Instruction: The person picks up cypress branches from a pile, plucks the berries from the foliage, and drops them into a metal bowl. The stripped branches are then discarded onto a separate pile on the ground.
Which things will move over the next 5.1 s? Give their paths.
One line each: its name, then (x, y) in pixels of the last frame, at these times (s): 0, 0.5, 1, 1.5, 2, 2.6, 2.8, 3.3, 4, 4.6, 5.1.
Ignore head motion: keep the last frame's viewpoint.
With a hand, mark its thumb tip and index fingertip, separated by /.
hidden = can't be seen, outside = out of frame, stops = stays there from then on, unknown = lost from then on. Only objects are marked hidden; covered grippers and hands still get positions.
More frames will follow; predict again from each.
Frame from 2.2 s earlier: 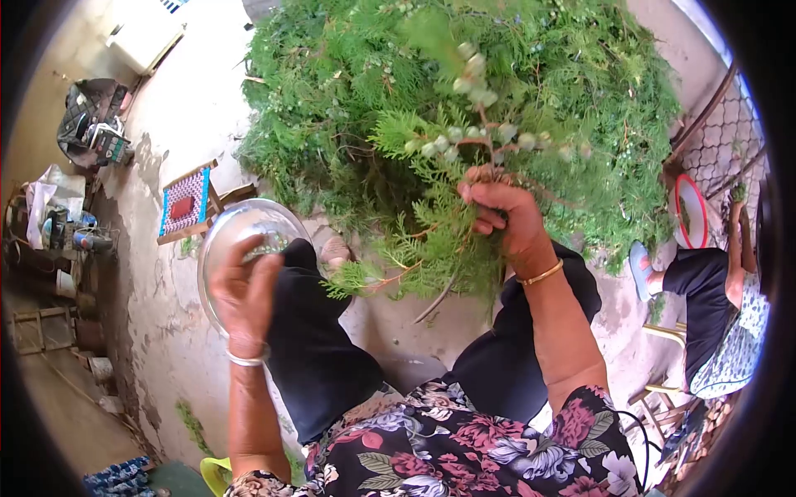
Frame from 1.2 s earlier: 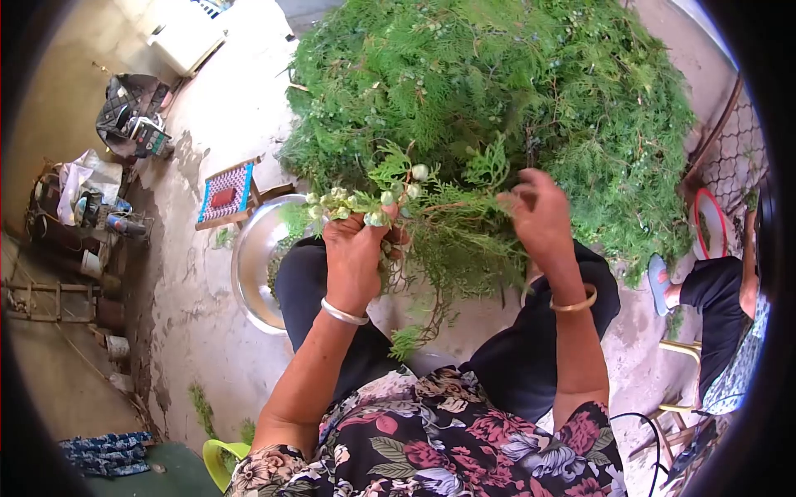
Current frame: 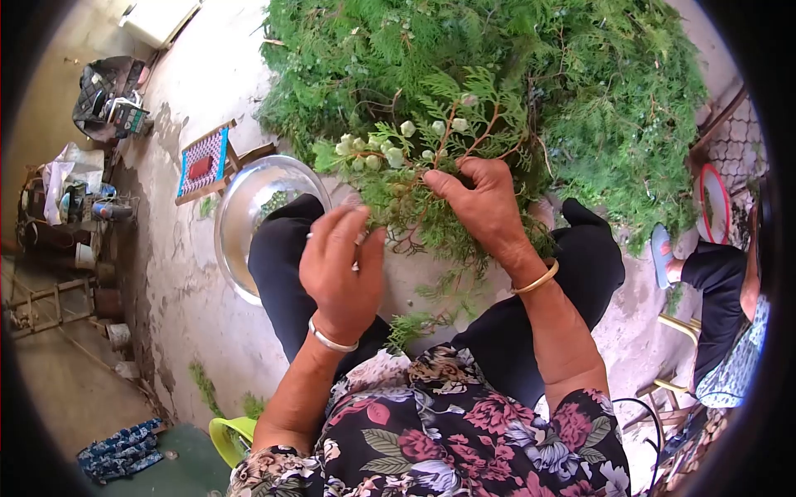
cypress branch: (435, 186) (431, 201) (434, 203) (432, 201) (437, 210) (439, 203) (445, 204) stops
left hand: (377, 232)/(359, 208) (405, 227)/(385, 219) (383, 239)/(367, 227) (399, 226)/(388, 211) (390, 244)/(386, 240) (409, 214)/(392, 206) (412, 213)/(397, 210) (359, 234)/(362, 236) (402, 232)/(392, 220) (378, 234)/(383, 235) (398, 238)/(399, 236)
right hand: (432, 176)/(453, 190) (429, 191)/(450, 201) (431, 194)/(451, 201) (433, 197)/(444, 196) (431, 203)/(454, 210) (434, 197)/(458, 209) (432, 201)/(454, 208) (443, 190)/(465, 199) (438, 197)/(453, 201) (449, 189)/(465, 196) (448, 189)/(461, 190)

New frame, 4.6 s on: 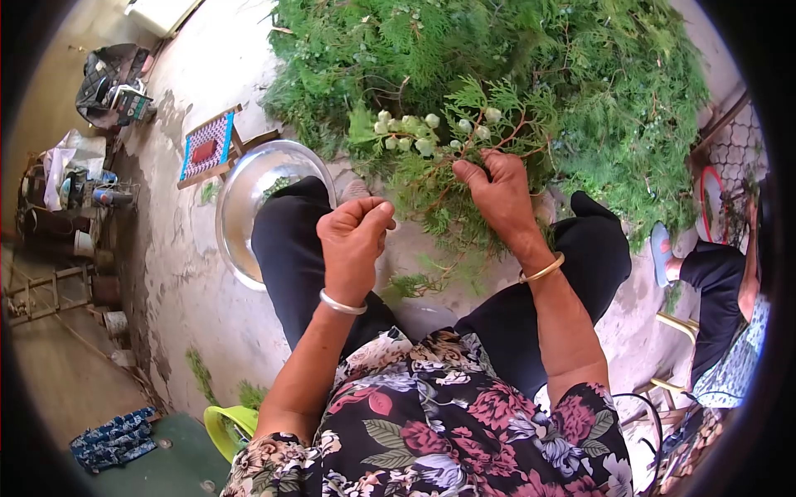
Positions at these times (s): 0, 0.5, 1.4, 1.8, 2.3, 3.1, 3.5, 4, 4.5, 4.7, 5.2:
cypress branch: (450, 171) (452, 175) (451, 177) (445, 202) (449, 215) (455, 212) (441, 232) (440, 227) (437, 232) (440, 225) (443, 197)
left hand: (387, 207)/(391, 209) (406, 212)/(407, 210) (422, 196)/(421, 202) (415, 217)/(418, 217) (323, 197)/(345, 188) (393, 207)/(390, 200) (414, 193)/(430, 187) (389, 180)/(392, 171) (401, 195)/(404, 188) (429, 209)/(435, 198) (364, 193)/(367, 188)
right hand: (457, 166)/(472, 175) (456, 166)/(468, 168) (451, 171)/(461, 178) (444, 184)/(452, 192) (453, 190)/(454, 207) (450, 188)/(453, 206) (437, 214)/(444, 229) (432, 207)/(436, 216) (437, 200)/(429, 203) (441, 195)/(433, 186) (451, 180)/(445, 178)

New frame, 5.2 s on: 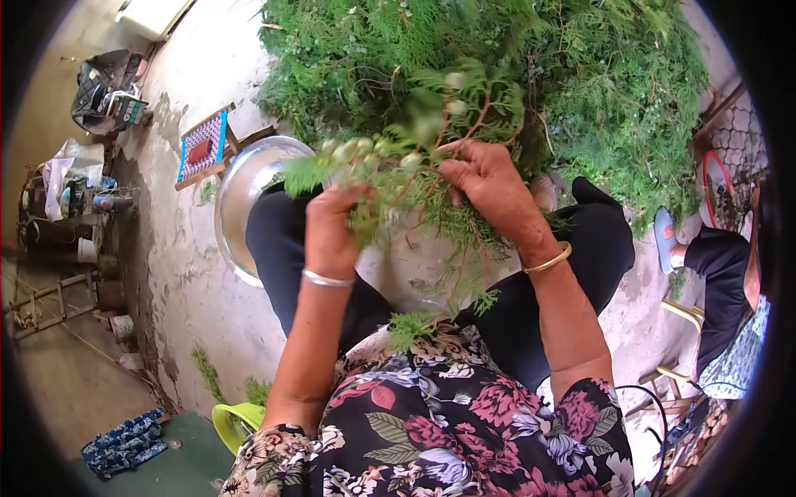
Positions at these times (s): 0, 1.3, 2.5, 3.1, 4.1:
cypress branch: (433, 186) (437, 172) (445, 168) (443, 203) (432, 179)
left hand: (352, 186)/(356, 180) (374, 159)/(400, 170) (400, 257)/(408, 263) (388, 186)/(380, 178) outside/(617, 488)
right hand: (440, 169)/(434, 167) (441, 166)/(440, 164) (464, 161)/(455, 150) (453, 182)/(449, 173) (449, 169)/(456, 178)

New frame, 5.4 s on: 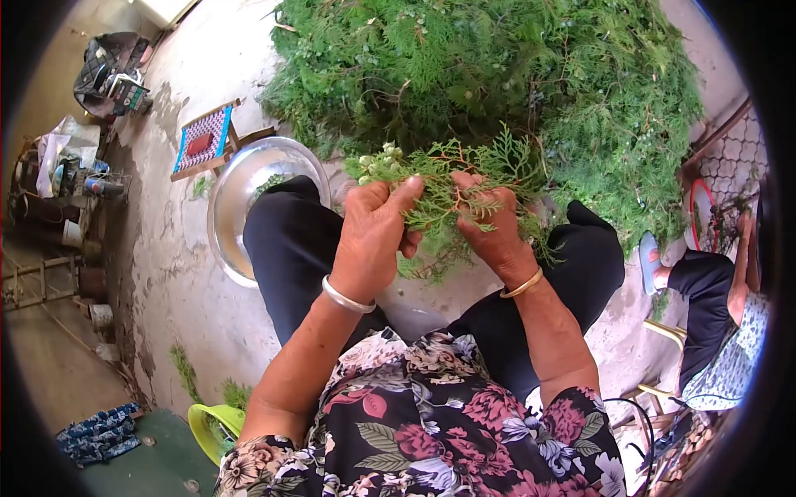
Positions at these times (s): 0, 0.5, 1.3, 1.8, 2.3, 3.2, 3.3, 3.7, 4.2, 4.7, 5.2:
cypress branch: (454, 189) (455, 179) (450, 194) (451, 165) (432, 177) (444, 219) (444, 220) (450, 220) (448, 223) (431, 219) (424, 208)
handful of green cypress berries: hidden (400, 269) (259, 201) (208, 174) hidden hidden hidden hidden hidden hidden hidden
handful of green cypress berries: hidden hidden hidden (422, 107) (393, 136) (376, 232) (376, 231) (375, 226) hidden hidden hidden
left hand: (421, 181)/(418, 207) (405, 250)/(420, 262) (427, 200)/(424, 196) (204, 175)/(207, 163) (274, 166)/(263, 143) (388, 261)/(391, 223) (383, 255)/(388, 219) (382, 248)/(385, 216) (391, 242)/(386, 228) (263, 166)/(267, 166) (216, 194)/(202, 176)
right hand: (463, 207)/(452, 172) (480, 186)/(471, 163) (467, 209)/(454, 179) (492, 156)/(484, 163) (473, 172)/(467, 176) (457, 230)/(449, 193) (453, 229)/(446, 197) (457, 223)/(449, 203) (466, 233)/(443, 211) (473, 228)/(454, 197) (460, 225)/(448, 196)

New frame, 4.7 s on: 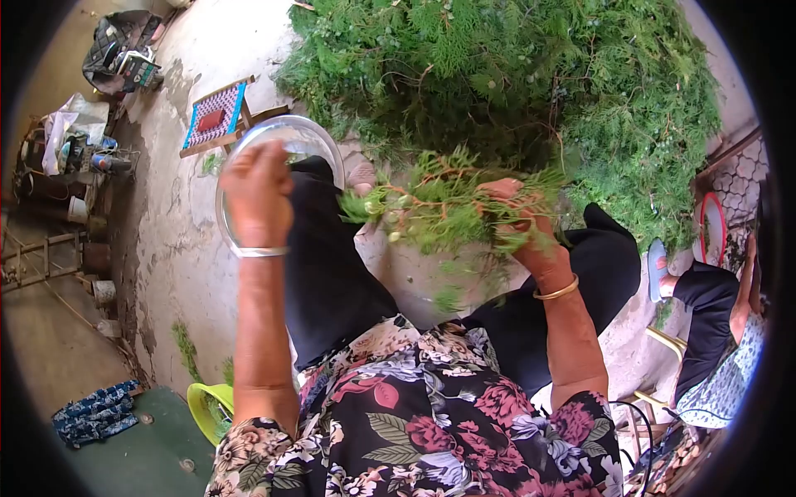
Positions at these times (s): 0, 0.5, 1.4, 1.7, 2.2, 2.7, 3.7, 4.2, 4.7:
cypress branch: (454, 209) (448, 197) (471, 205) (464, 207) (459, 186) (450, 197) (443, 217) (461, 188) (461, 198)
left hand: (281, 143)/(285, 143) (229, 171)/(215, 151) (399, 221)/(395, 208) (391, 216)/(388, 217) (308, 193)/(322, 197) (374, 207)/(377, 216) (360, 237)/(353, 251) (308, 242)/(324, 253) (391, 202)/(385, 198)
right hand: (495, 220)/(479, 188) (484, 217)/(474, 186) (486, 220)/(470, 189) (474, 229)/(462, 189) (513, 200)/(496, 176) (478, 221)/(476, 182) (471, 223)/(457, 195) (498, 195)/(490, 176) (491, 211)/(477, 184)

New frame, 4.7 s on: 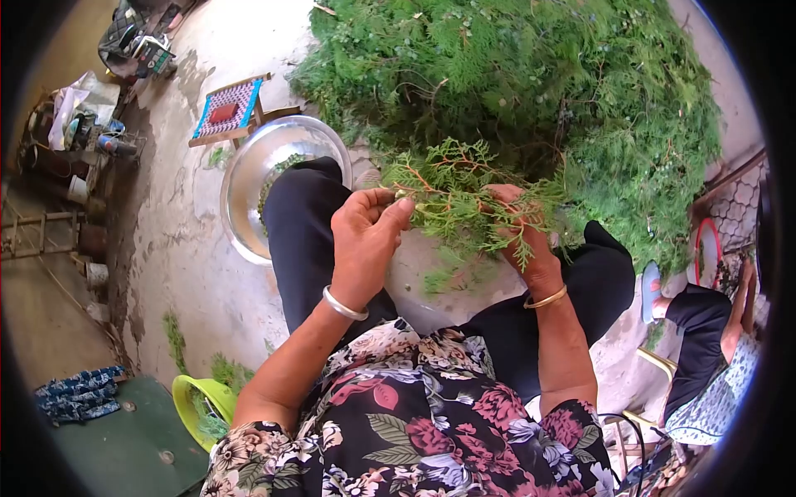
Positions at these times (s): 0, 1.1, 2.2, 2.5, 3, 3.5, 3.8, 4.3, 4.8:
cypress branch: (470, 205) (465, 193) (509, 171) (530, 180) (534, 181) (529, 182) (529, 157) (276, 95) (250, 418)
left hand: (408, 201)/(401, 198) (396, 229)/(401, 227) (292, 215)/(309, 239) (216, 171)/(214, 161) (208, 200)/(205, 190) (429, 276)/(426, 262) (431, 266)/(425, 279) (215, 197)/(221, 202) (186, 411)/(183, 410)
right hand: (498, 219)/(487, 193) (497, 194)/(490, 184) (545, 164)/(540, 159) (583, 161)/(574, 160) (579, 160)/(571, 155) (595, 159)/(581, 163) (594, 172)/(583, 151) (532, 174)/(534, 160) (499, 185)/(497, 175)

